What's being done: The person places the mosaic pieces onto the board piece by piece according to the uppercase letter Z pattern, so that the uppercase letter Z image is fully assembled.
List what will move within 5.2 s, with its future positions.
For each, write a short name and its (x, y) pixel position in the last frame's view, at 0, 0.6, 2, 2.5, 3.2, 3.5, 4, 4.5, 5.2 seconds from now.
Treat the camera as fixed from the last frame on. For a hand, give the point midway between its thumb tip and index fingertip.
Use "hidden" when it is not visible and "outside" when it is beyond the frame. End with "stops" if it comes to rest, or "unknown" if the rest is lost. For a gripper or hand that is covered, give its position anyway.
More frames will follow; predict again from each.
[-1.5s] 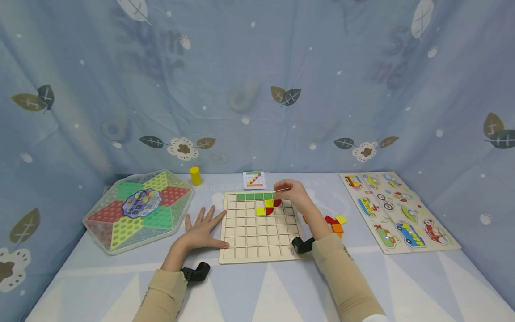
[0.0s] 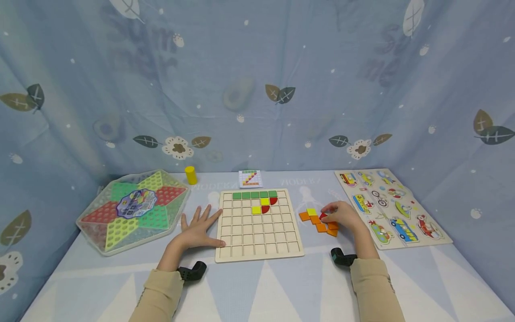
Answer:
red quarter-circle tile: (323, 216) (319, 204) (258, 218) stops
right hand: (319, 217) (316, 202) (255, 216) (254, 217) (279, 199) (297, 196) (325, 198) (332, 211) (325, 210)

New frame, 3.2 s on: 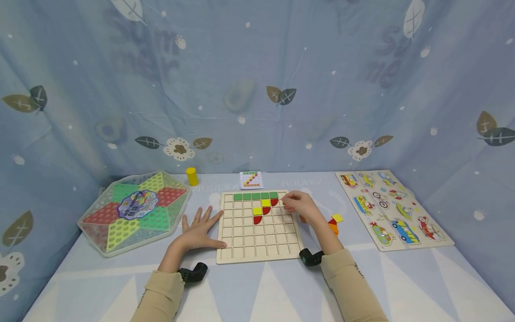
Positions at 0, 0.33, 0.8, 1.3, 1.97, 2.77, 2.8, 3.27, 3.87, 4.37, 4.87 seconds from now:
yellow square tile: (338, 217) (338, 217) (338, 217) (338, 217) (330, 213) (268, 212) (267, 212) (250, 219) stops
right hand: (280, 200) (298, 197) (326, 200) (333, 213) (326, 211) (267, 210) (265, 210) (248, 216) (245, 220) (252, 210) (286, 201)

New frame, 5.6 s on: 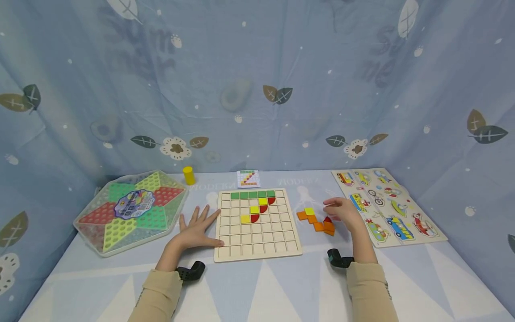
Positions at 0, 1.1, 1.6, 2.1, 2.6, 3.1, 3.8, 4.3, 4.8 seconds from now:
red quarter-circle tile: (327, 220) (323, 211) (288, 210) (260, 220) (246, 228) stops
right hand: (321, 207) (317, 207) (287, 207) (258, 218) (246, 226) (244, 226) (271, 209) (295, 200) (307, 207)

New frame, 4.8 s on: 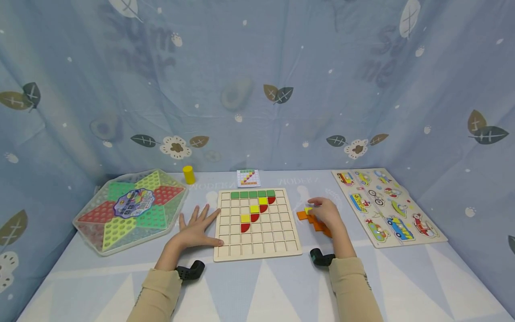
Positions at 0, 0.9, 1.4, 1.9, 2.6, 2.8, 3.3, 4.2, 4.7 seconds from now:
yellow square tile: (309, 210) (289, 207) (243, 219) (235, 229) stops
orange square tile: (302, 215) (302, 215) (302, 215) (302, 215) (302, 215) (302, 215) (301, 215) (299, 216) (277, 211)
right hand: (307, 207) (288, 205) (241, 217) (232, 227) (236, 219) (246, 212) (274, 203) (296, 217) (274, 210)

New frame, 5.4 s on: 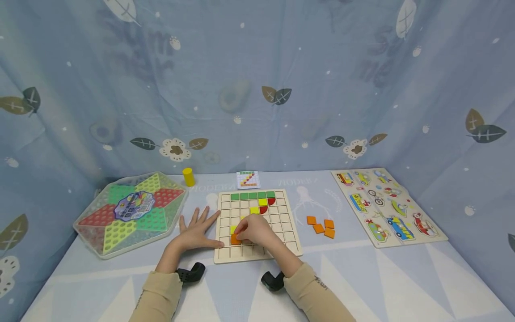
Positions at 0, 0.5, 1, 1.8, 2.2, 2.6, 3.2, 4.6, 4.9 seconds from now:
orange square tile: (311, 220) (311, 220) (311, 220) (311, 220) (311, 221) (308, 218) (258, 224) (246, 239) (246, 239)
right hand: (233, 238) (233, 239) (245, 231) (308, 217) (312, 222) (308, 217) (257, 222) (255, 229) (272, 225)

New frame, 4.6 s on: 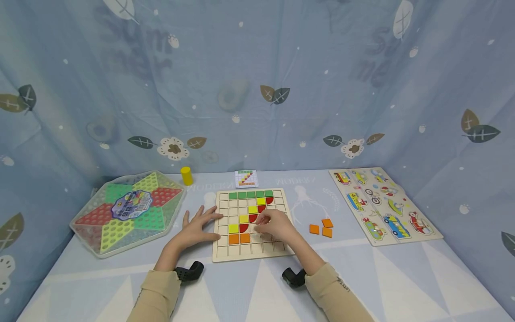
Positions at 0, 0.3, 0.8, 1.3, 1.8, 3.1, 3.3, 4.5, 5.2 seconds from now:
orange square tile: (314, 229) (314, 229) (314, 229) (314, 229) (296, 221) (255, 238) stops
orange square tile: (327, 232) (327, 232) (327, 232) (327, 232) (327, 232) (327, 232) (327, 232) (327, 231) (283, 224)
right hand: (254, 228) (270, 223) (301, 222) (313, 232) (294, 221) (254, 236) (257, 230) (322, 233) (281, 224)

